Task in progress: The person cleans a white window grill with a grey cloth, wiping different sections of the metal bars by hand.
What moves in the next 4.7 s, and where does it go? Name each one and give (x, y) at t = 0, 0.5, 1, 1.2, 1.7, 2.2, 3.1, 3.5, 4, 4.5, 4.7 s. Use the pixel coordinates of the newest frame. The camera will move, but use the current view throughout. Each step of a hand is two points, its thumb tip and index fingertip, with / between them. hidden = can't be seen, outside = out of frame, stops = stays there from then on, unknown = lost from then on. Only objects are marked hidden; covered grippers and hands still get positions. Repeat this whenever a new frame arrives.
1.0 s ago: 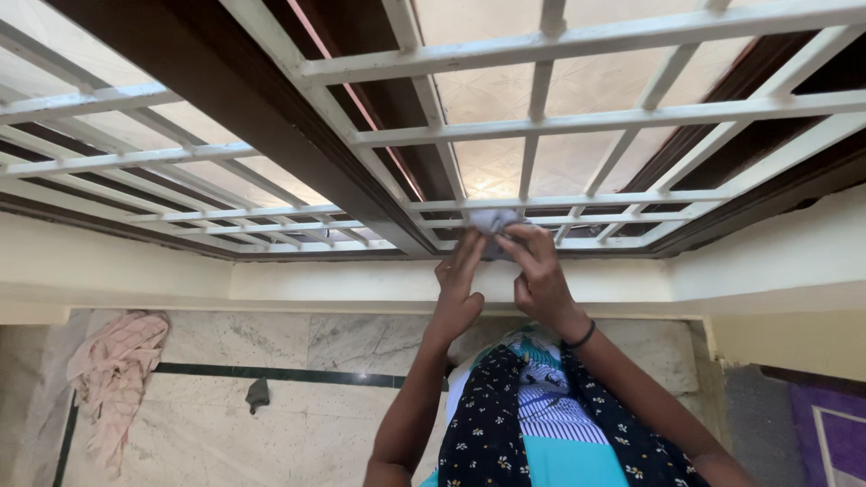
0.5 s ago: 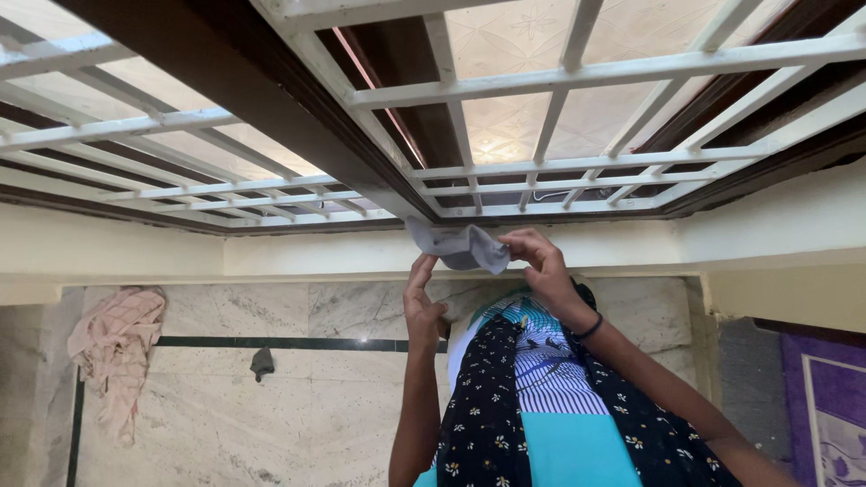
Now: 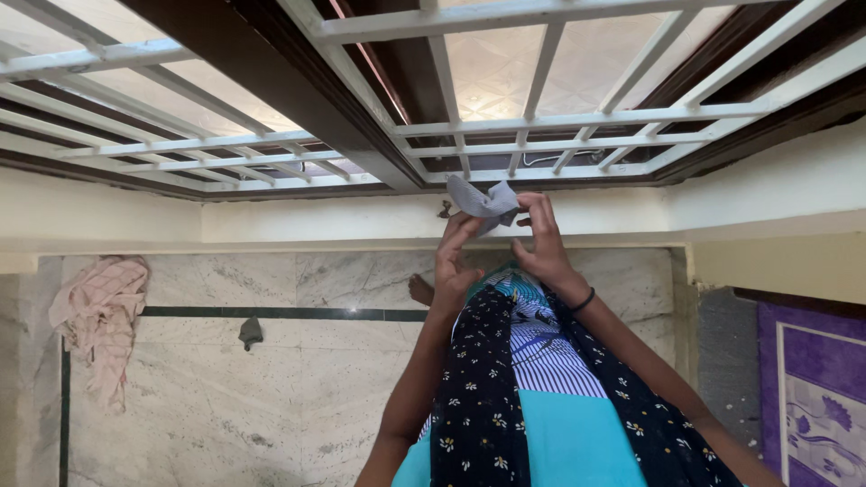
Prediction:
grey cloth: (483, 204) (480, 211) (480, 230) (465, 216) (476, 216) (502, 212) (497, 177) (489, 181) (512, 198) (518, 192) (516, 186)
left hand: (478, 278)/(485, 214) (476, 275)/(475, 208) (472, 282)/(464, 212) (469, 281)/(463, 211) (466, 284)/(463, 218) (468, 279)/(464, 209) (487, 183)/(463, 137) (477, 189)/(453, 148) (477, 231)/(465, 170) (511, 183)/(503, 162) (506, 174)/(505, 145)
right hand: (513, 239)/(513, 199) outside (524, 310)/(507, 289) (524, 303)/(507, 285) (513, 265)/(514, 206) (543, 211)/(547, 198) (512, 161)/(509, 138) (508, 182)/(504, 144) (551, 233)/(564, 172) (541, 180)/(551, 142) (541, 173)/(542, 140)

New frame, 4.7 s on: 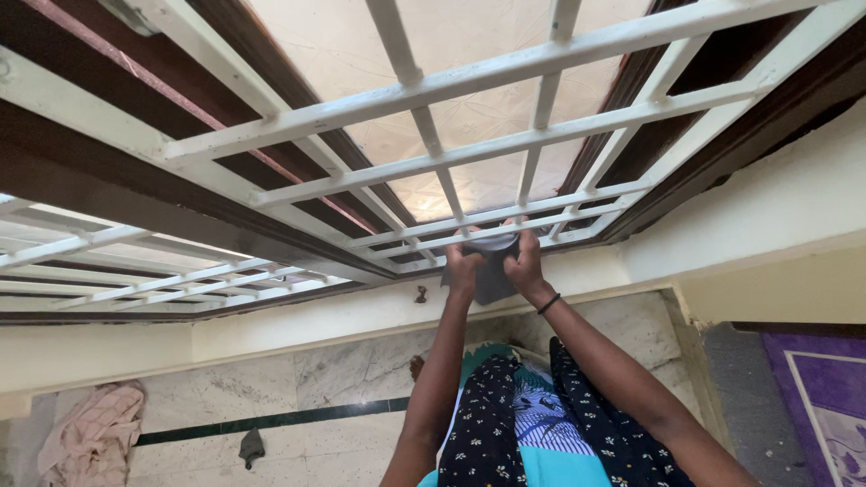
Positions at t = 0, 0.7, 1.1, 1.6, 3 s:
grey cloth: (491, 265) (492, 267) (498, 262) (538, 274) (530, 259)
left hand: (481, 255)/(475, 229) (487, 268)/(477, 243) (477, 285)/(470, 233) (495, 317)/(481, 256) (517, 257)/(517, 225)
right hand: (512, 251)/(507, 222) (508, 253)/(514, 214) (516, 272)/(522, 225) (587, 306)/(591, 251) (544, 232)/(546, 206)

